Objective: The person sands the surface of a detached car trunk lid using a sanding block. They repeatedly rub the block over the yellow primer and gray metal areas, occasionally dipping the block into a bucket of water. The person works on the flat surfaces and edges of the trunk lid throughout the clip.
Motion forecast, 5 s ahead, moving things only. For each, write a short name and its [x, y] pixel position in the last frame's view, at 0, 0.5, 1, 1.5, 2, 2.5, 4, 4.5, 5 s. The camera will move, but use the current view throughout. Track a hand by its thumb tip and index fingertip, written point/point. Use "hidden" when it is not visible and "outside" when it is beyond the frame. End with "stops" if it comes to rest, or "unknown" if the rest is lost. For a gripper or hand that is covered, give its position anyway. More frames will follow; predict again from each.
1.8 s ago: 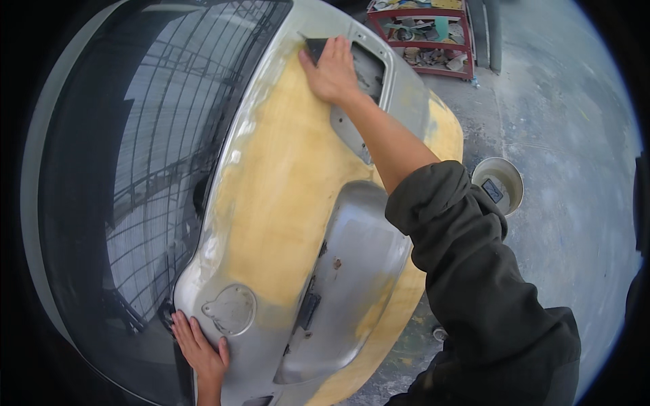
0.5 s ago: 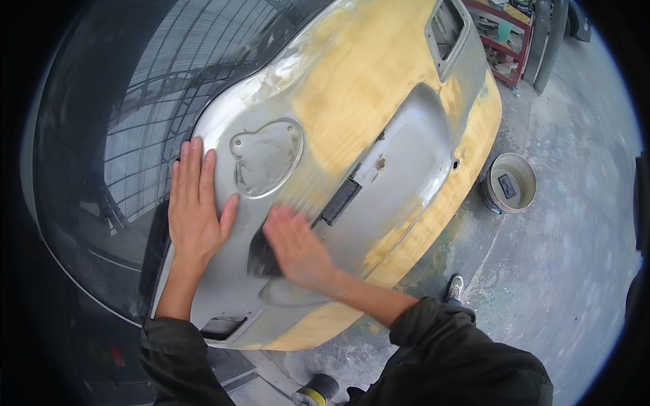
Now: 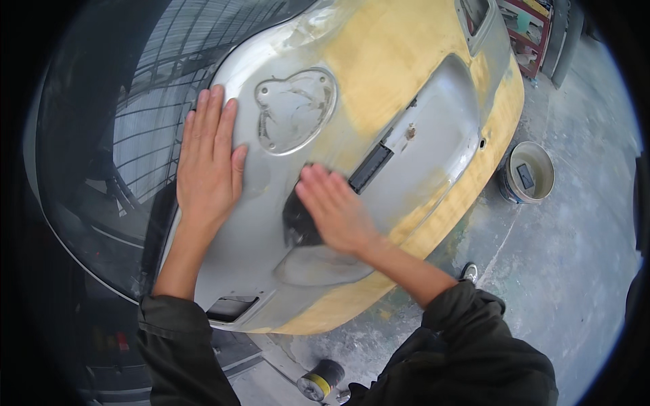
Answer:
dark sandpaper sheet: [307, 213] [315, 159] [311, 212] [337, 246] [272, 267] [278, 223] [410, 51] [347, 124] [320, 168]
right hand: [318, 202]/[306, 166] [317, 180]/[317, 135] [307, 220]/[325, 173] [323, 254]/[334, 211] [253, 280]/[285, 247] [255, 233]/[302, 197] [388, 42]/[436, 52] [344, 145]/[370, 101] [318, 188]/[339, 139]

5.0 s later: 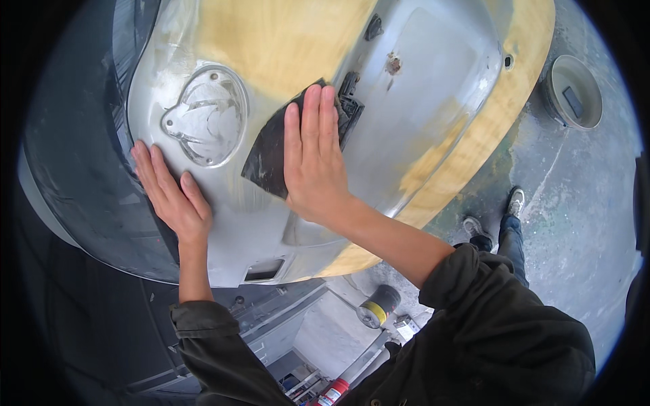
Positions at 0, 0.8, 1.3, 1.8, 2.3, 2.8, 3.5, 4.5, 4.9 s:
dark sandpaper sheet: [284, 144] [285, 223] [279, 220] [331, 226] [308, 237] [293, 235] [373, 98] outside [395, 29]
right hand: [295, 161]/[292, 107] [260, 245]/[285, 212] [262, 243]/[286, 207] [333, 234]/[320, 215] [313, 250]/[299, 224] [300, 250]/[291, 222] [379, 114]/[354, 87] outside [400, 45]/outside

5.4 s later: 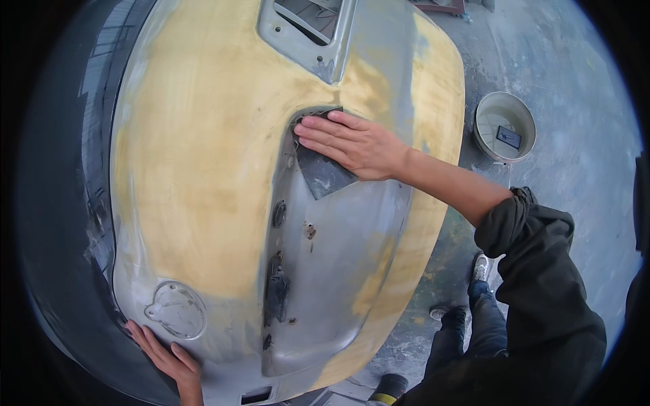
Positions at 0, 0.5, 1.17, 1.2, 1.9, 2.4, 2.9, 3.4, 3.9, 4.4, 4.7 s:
dark sandpaper sheet: [324, 158] [332, 145] [366, 176] [371, 179] [324, 261] [310, 349] [329, 299] [300, 355] [337, 344] [329, 321] [297, 367]
right hand: [344, 156]/[308, 135] [349, 143]/[312, 124] [372, 182]/[354, 149] [369, 194]/[360, 156] [330, 269]/[315, 244] [319, 345]/[300, 334] [325, 311]/[327, 286] [313, 367]/[292, 353] [339, 352]/[334, 332] [329, 338]/[328, 316] [306, 376]/[288, 359]

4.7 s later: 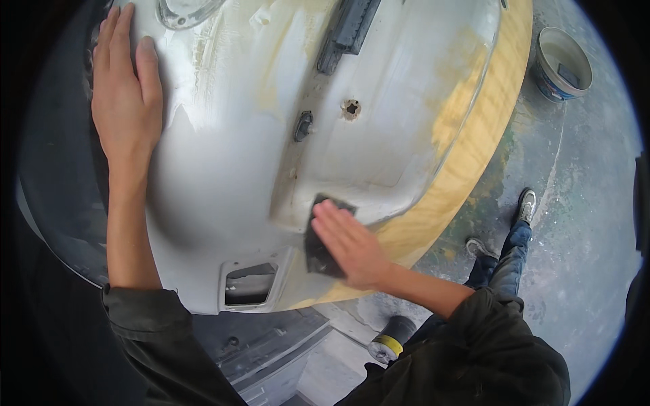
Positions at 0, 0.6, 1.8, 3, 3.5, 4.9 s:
dark sandpaper sheet: [327, 238] [299, 239] [262, 229] [287, 120] outside outside
left hand: [141, 43]/[131, 5] [143, 40]/[133, 2] [137, 48]/[128, 11] [139, 52]/[128, 15] [140, 60]/[127, 23] [171, 74]/[151, 31]
right hand: [334, 258]/[317, 216] [311, 274]/[287, 221] [238, 258]/[275, 196] [246, 127]/[311, 77] outside outside

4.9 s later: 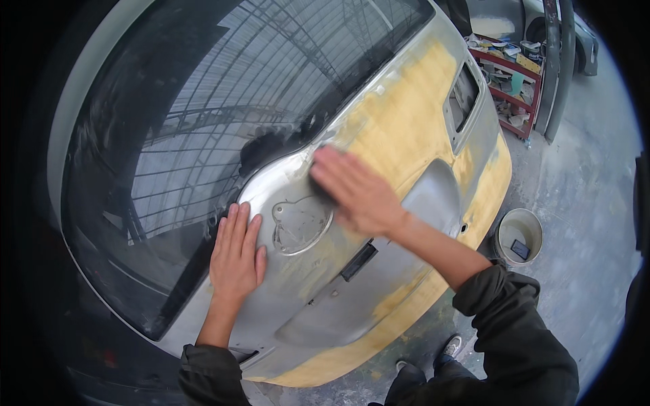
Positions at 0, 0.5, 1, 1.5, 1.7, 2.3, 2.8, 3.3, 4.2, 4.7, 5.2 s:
dark sandpaper sheet: [327, 183] [352, 201] [394, 133] [420, 121] [418, 82] [416, 89] [348, 207] [363, 164] [358, 268] [376, 242] [451, 232]
left hand: [258, 247]/[256, 214] [256, 248]/[253, 214] [279, 227]/[273, 186] [276, 228]/[262, 192] [281, 227]/[267, 193] [293, 229]/[279, 197] [294, 226]/[283, 191] [298, 223]/[285, 185] [292, 216]/[286, 177] [287, 214]/[280, 177] [390, 197]/[394, 153]
right hand: [338, 203]/[317, 161] [364, 219]/[347, 179] [384, 155]/[406, 117] [401, 130]/[427, 110] [407, 84]/[438, 71] [406, 108]/[402, 70] [358, 210]/[330, 181] [373, 181]/[337, 143] [374, 266]/[339, 254] [383, 249]/[370, 215] [443, 240]/[438, 233]

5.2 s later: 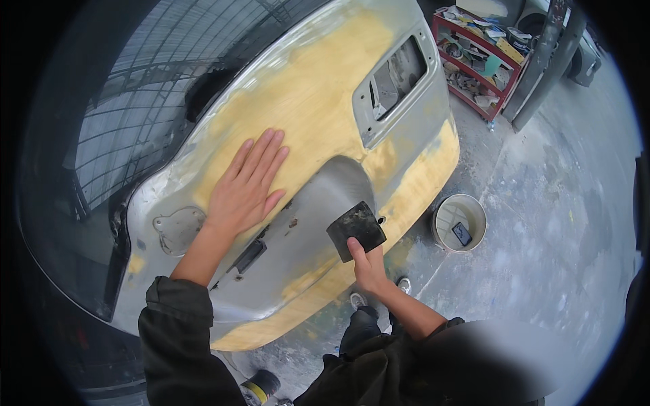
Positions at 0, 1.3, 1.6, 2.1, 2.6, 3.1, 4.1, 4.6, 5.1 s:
dark sandpaper sheet: [355, 231] [390, 234] [386, 237] [348, 189] [321, 167] [296, 141] [259, 154] [200, 215] [255, 193]
left hand: [283, 193]/[287, 146] [326, 175]/[336, 132] [325, 180]/[336, 137] [271, 191]/[280, 147] [209, 211]/[200, 172] unknown
right hand: [344, 240]/[342, 229] [382, 234]/[377, 240] [378, 236]/[372, 243] [350, 191]/[349, 160] [322, 173]/[329, 131] [308, 162]/[316, 117] [268, 165]/[267, 116] [214, 222]/[188, 183] [242, 206]/[240, 175]

